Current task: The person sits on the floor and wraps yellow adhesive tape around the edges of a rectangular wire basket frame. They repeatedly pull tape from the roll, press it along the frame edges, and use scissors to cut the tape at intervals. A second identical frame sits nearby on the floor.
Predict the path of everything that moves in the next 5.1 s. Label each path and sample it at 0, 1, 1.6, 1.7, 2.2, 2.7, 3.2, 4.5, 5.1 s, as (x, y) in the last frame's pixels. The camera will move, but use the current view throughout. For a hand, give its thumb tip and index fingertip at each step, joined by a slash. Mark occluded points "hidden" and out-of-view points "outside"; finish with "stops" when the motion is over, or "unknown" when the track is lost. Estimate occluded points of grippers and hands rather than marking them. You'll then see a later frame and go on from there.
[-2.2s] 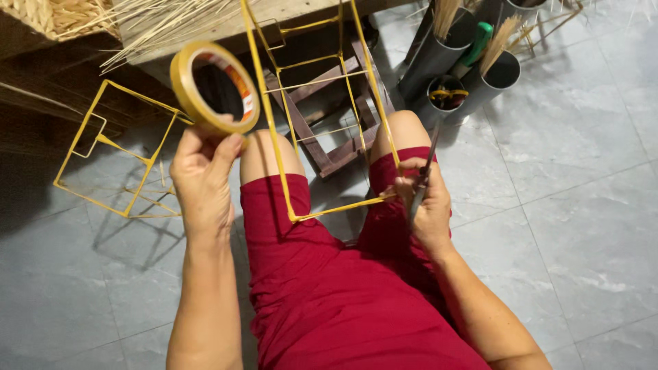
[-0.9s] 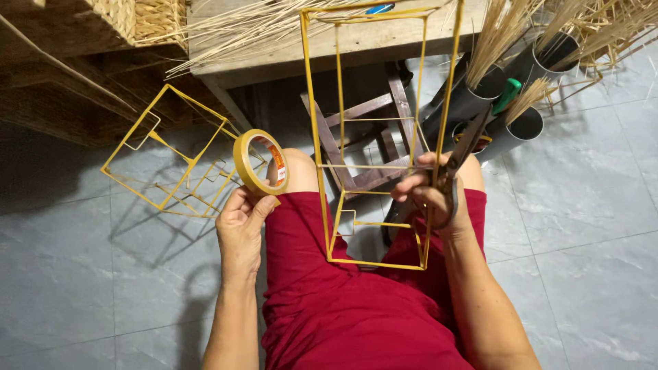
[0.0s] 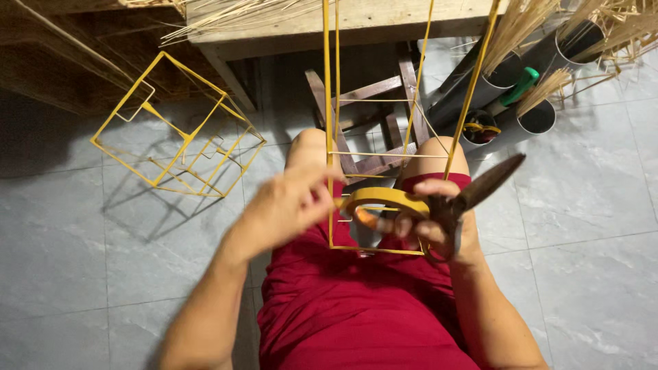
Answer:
yellow-taped rectangular wire frame: (391, 118) (396, 120) (396, 122) (394, 121) (396, 119) (392, 122) (410, 122) (416, 131) (414, 124)
roll of yellow tape: (386, 209) (397, 168) (506, 174) (500, 168) (470, 159) (452, 158) (470, 164) (374, 163) (546, 189)
large dark metal scissors: (460, 203) (461, 150) (551, 175) (545, 167) (506, 152) (502, 154) (504, 156) (412, 146) (628, 192)
left hand: (327, 197)/(336, 181) (333, 146)/(322, 142) (336, 145)/(328, 132) (335, 144)/(327, 131) (365, 155)/(377, 138) (380, 151)/(382, 148) (462, 160)/(457, 154) (336, 140)/(341, 137) (334, 145)/(326, 146)
right hand: (421, 230)/(416, 183) (434, 184)/(424, 141) (510, 186)/(532, 148) (507, 179)/(529, 144) (474, 162)/(488, 133) (467, 161)/(481, 135) (469, 162)/(480, 139) (379, 170)/(399, 136) (555, 198)/(593, 165)

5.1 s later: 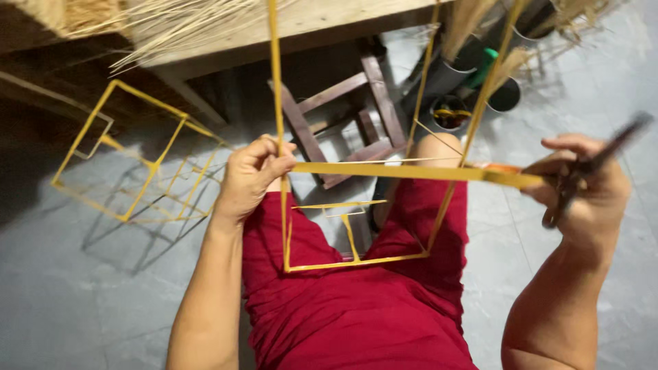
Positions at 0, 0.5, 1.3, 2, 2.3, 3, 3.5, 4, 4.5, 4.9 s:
yellow-taped rectangular wire frame: (370, 128) (375, 128) (367, 133) (367, 133) (365, 135) (363, 132) (355, 165) (435, 172) (387, 179) (382, 174)
roll of yellow tape: (509, 177) (494, 159) (469, 163) (458, 174) (459, 175) (479, 172) (479, 207) (458, 239) (363, 212) (517, 220)
large dark metal scissors: (586, 172) (537, 153) (516, 163) (510, 178) (509, 177) (527, 165) (532, 180) (537, 252) (395, 202) (637, 217)
left hand: (294, 160)/(286, 162) (299, 148)/(298, 148) (314, 163)/(304, 160) (297, 163)/(296, 147) (400, 174)/(414, 152) (454, 163)/(452, 163) (475, 253)/(449, 243) (427, 258)/(404, 246) (331, 214)/(329, 204) (319, 196)/(319, 193)
right hand: (518, 185)/(551, 147) (498, 162)/(524, 136) (480, 162)/(502, 145) (471, 176)/(485, 162) (468, 180)/(484, 163) (489, 178)/(501, 153) (497, 215)/(490, 170) (465, 272)/(499, 226) (377, 227)/(384, 188) (549, 238)/(579, 192)

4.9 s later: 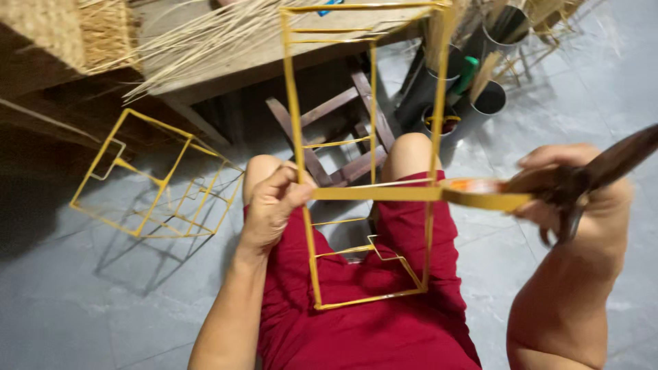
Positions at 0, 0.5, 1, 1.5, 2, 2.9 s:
roll of yellow tape: (485, 195) (482, 177) (439, 181) (414, 203) (425, 207) (427, 197)
large dark metal scissors: (584, 180) (549, 168) (494, 177) (461, 210) (466, 210) (470, 202)
left hand: (309, 189)/(309, 188) (311, 183)/(314, 183) (315, 191)/(313, 179) (318, 193)/(307, 172) (413, 191)/(409, 188) (446, 149)/(449, 137)
right hand: (514, 209)/(535, 164) (498, 183)/(519, 157) (458, 186)/(468, 166) (427, 213)/(434, 198) (434, 218)/(439, 203) (436, 212)/(441, 195)

